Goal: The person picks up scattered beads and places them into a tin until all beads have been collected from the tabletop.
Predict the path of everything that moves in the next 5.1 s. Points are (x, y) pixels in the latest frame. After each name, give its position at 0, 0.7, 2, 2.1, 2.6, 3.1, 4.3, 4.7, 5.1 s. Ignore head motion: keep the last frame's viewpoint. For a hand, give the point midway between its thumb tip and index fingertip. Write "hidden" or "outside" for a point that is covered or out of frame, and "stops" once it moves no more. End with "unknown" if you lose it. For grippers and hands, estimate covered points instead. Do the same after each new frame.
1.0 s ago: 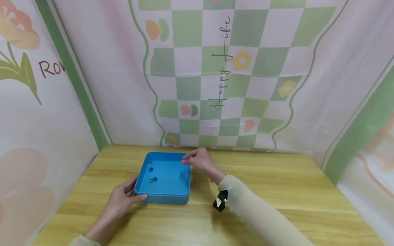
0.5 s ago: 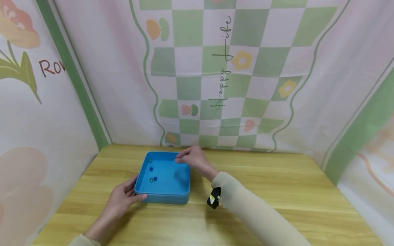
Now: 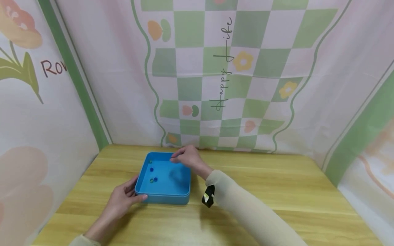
dark glass bead: (171, 160) (165, 159) (149, 178) stops
right hand: (179, 159) (174, 158) (187, 156) (191, 156) (204, 160) (215, 165) (226, 173) stops

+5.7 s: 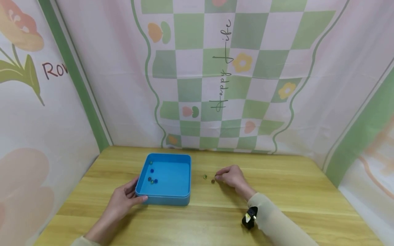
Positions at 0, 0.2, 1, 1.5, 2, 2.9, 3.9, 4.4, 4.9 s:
dark olive glass bead: (216, 177) (217, 177) (217, 175) (216, 174) (213, 170) (202, 164) (190, 160) (184, 159) (178, 158)
right hand: (224, 177) (225, 176) (226, 175) (225, 173) (220, 170) (210, 164) (198, 159) (192, 159) (186, 158)

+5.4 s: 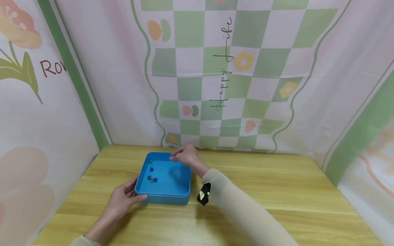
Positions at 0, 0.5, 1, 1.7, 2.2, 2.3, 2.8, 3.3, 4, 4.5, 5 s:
dark olive glass bead: (171, 158) (168, 158) (165, 160) (155, 178) stops
right hand: (179, 157) (176, 158) (175, 159) (176, 158) (188, 158) (191, 158) (206, 162) (217, 169) (221, 177) (221, 180) (221, 181)

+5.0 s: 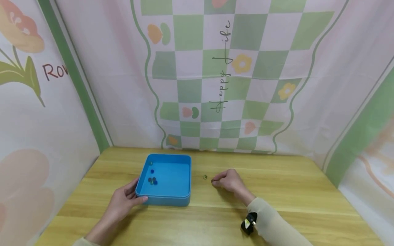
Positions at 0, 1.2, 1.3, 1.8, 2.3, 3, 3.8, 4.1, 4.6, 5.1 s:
brown glass bead: (213, 182) (214, 175) (214, 174) (208, 168) (199, 163) (189, 160) (178, 158) (174, 158) (170, 159) (169, 159)
right hand: (221, 182) (223, 175) (222, 174) (217, 168) (208, 163) (197, 160) (185, 158) (182, 158) (179, 158) (178, 158)

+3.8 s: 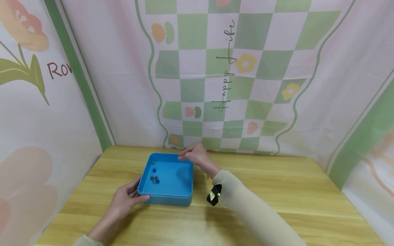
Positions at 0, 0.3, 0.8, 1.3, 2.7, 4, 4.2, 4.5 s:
brown glass bead: (180, 158) (177, 158) (172, 158) (172, 159) (172, 171) stops
right hand: (187, 157) (185, 157) (181, 157) (180, 158) (211, 162) (218, 174) stops

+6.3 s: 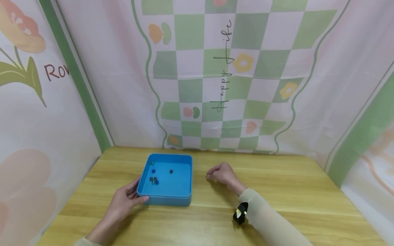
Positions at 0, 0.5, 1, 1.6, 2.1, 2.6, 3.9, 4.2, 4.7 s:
clear green glass bead: (207, 176) (209, 174) (209, 172) (205, 167) (200, 163) (195, 161) (171, 163) (167, 164) (164, 164)
right hand: (216, 176) (218, 175) (217, 172) (213, 167) (208, 163) (203, 161) (179, 163) (175, 164) (172, 164)

